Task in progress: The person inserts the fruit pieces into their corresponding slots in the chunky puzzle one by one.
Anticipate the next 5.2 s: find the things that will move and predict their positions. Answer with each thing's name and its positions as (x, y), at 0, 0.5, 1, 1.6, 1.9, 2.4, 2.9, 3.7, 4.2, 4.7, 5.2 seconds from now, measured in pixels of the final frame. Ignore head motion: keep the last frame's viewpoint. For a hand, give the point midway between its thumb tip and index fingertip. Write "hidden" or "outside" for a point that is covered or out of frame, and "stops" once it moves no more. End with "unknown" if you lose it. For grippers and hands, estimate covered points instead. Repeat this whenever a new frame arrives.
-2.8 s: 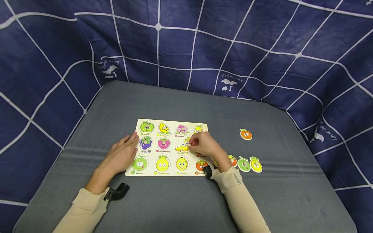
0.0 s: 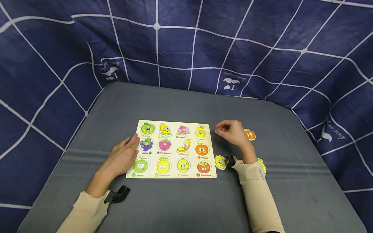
orange fruit puzzle piece: (250, 135) (250, 135) (250, 135) (250, 135) (250, 134) (249, 135) (249, 135) (249, 134) (247, 134) (244, 134) (237, 133)
right hand: (215, 131) (225, 128) (237, 128) (247, 130) (251, 132) (252, 134) (251, 135) (250, 135) (248, 135) (246, 135) (239, 134)

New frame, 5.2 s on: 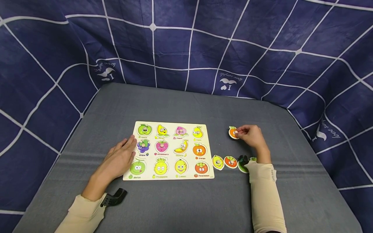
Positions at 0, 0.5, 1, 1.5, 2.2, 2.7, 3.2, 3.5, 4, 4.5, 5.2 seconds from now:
orange fruit puzzle piece: (234, 133) (227, 134) (220, 137) (211, 141) (202, 148) stops
right hand: (236, 134) (228, 135) (221, 138) (212, 142) (202, 149) (199, 152) (198, 153) (199, 151) (206, 150) (219, 151) (243, 162)

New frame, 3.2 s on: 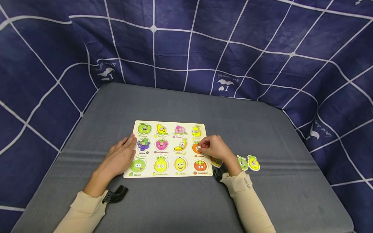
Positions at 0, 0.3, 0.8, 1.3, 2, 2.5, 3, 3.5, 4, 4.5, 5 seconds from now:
green melon puzzle piece: (243, 164) (243, 164) (243, 164) (243, 164) (243, 164) (243, 162) (243, 163) (243, 162) (241, 162) (237, 163) (231, 161)
right hand: (197, 151) (198, 149) (205, 148) (217, 149) (241, 159) (243, 164) (243, 165) (244, 164) (242, 164) (238, 165) (232, 164)

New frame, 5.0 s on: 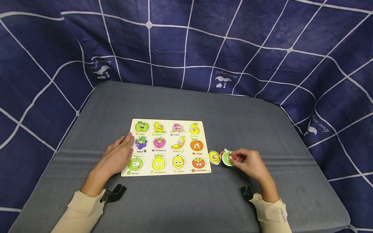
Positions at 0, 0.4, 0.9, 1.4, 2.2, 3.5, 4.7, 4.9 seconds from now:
green melon puzzle piece: (228, 159) (217, 159) (205, 161) (195, 163) (180, 164) (162, 162) (140, 165) (137, 164)
right hand: (230, 161) (218, 161) (205, 162) (195, 165) (180, 165) (162, 162) (139, 166) (137, 165)

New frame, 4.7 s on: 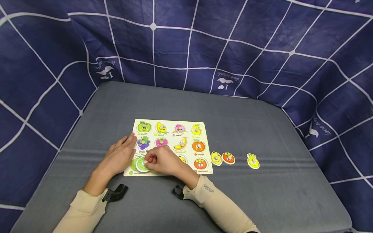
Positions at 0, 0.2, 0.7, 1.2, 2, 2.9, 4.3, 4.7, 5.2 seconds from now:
right hand: (142, 165) (140, 165) (137, 165) (135, 165) (135, 165) (145, 157) (170, 156) (181, 154) (197, 152)

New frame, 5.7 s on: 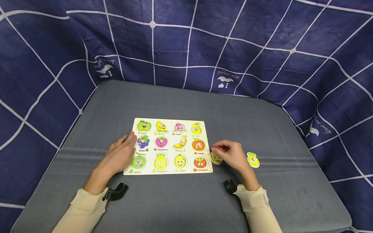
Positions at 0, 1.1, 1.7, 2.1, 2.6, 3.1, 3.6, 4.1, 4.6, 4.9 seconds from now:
yellow pineapple puzzle piece: (253, 160) hidden (253, 160) (253, 160) (253, 160) (252, 160) (246, 160) (236, 161) (229, 161) (226, 161)
right hand: (212, 150) (243, 153) (255, 159) (255, 162) (255, 162) (254, 162) (248, 162) (238, 163) (230, 163) (226, 163)

